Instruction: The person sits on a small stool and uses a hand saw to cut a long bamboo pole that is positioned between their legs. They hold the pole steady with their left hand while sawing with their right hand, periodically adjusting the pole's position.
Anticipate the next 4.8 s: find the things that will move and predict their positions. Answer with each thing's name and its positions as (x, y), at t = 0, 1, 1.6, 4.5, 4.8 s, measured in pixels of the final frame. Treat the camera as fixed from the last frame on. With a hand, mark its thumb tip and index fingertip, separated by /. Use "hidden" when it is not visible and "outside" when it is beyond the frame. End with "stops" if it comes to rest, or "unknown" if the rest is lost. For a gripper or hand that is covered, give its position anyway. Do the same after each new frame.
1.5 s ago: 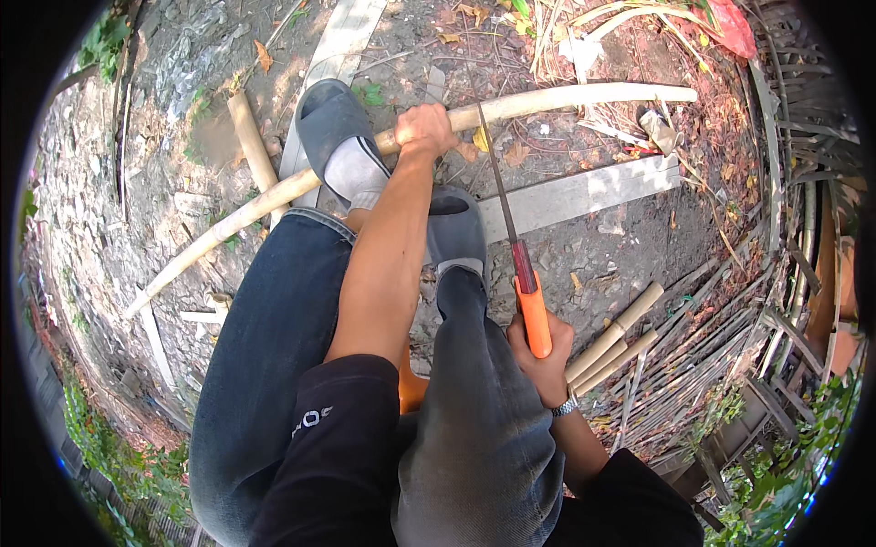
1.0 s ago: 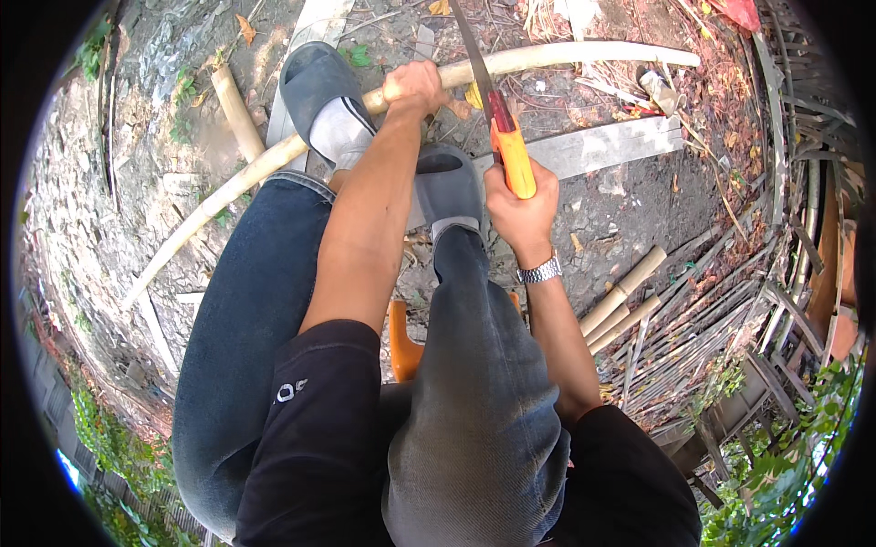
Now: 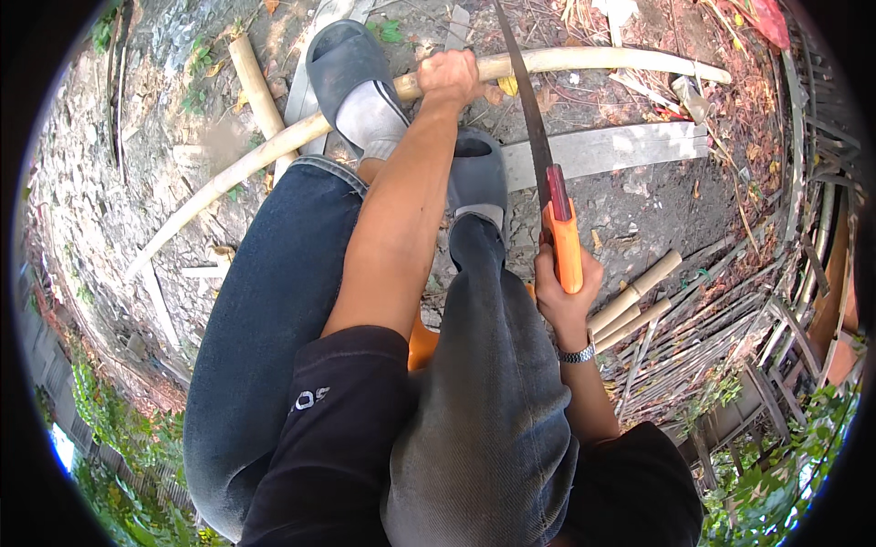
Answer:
hand saw with orange handle: (545, 164) (561, 163) (715, 231) (633, 423) (633, 423)
long bamboo pole: (408, 86) (431, 81) (423, 75) (463, 205) (463, 205)
left hand: (477, 84)/(460, 75) (469, 88)/(453, 73) (448, 80)/(442, 62) unknown
right hand: (544, 245)/(542, 243) (538, 245)/(539, 241) (646, 305)/(648, 294) unknown

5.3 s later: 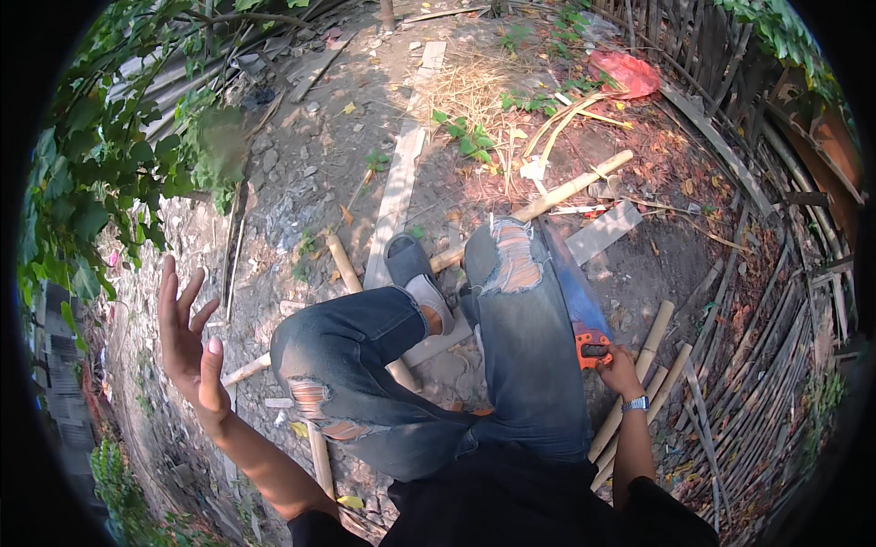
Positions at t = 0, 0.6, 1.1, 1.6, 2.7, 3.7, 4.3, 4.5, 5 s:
hand saw with orange handle: (578, 301) (576, 297) (576, 300) (574, 298) (573, 311) (514, 273) (511, 275) (515, 273) (517, 278)
long bamboo pole: (441, 261) (441, 261) (436, 251) (443, 259) (437, 280) stops
left hand: (213, 341)/(170, 272) (357, 197)/(369, 169) (453, 269)/(448, 237) (435, 270)/(433, 257) (436, 282)/(435, 269) (454, 282)/(448, 268) (457, 272)/(443, 266) stops
right hand: (601, 365)/(605, 350) (587, 367)/(597, 342) (586, 379)/(592, 360) (586, 374)/(588, 362) (584, 375)/(587, 370) (540, 319)/(545, 324) (536, 318)/(539, 321) (544, 317)/(549, 321) (542, 318)/(549, 318)

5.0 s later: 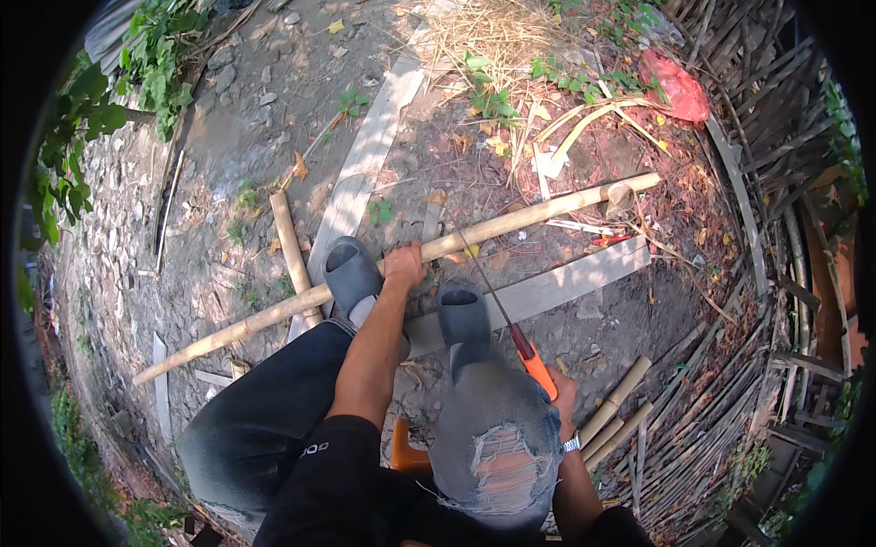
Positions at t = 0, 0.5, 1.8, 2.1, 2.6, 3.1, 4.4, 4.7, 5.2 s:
hand saw with orange handle: (508, 320) (501, 319) (497, 281) (527, 296) (509, 317) (484, 267) (540, 367) (544, 353) (523, 323)
right hand: (528, 380)/(534, 380) (518, 387)/(530, 385) (524, 340)/(527, 339) (549, 378)/(553, 366) (539, 389)/(542, 387) (504, 325)/(504, 327) (571, 433)/(574, 431) (573, 430)/(577, 431) (553, 391)/(554, 391)

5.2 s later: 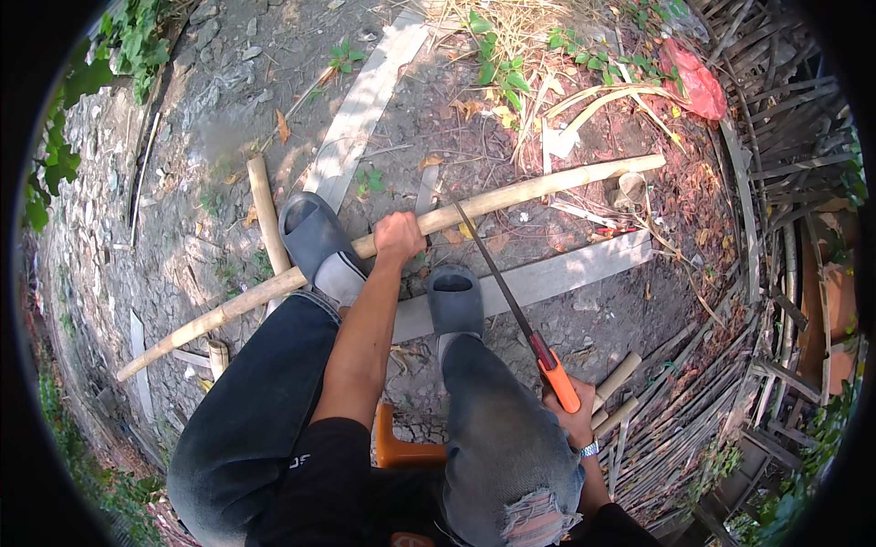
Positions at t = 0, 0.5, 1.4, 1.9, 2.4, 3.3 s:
hand saw with orange handle: (520, 317) (492, 274) (552, 262) (515, 314) (521, 304) (516, 284)
right hand: (547, 392)/(548, 392) (524, 345)/(523, 344) (580, 373)/(579, 356) (539, 389)/(541, 389) (555, 348)/(553, 343) (538, 347)/(541, 349)

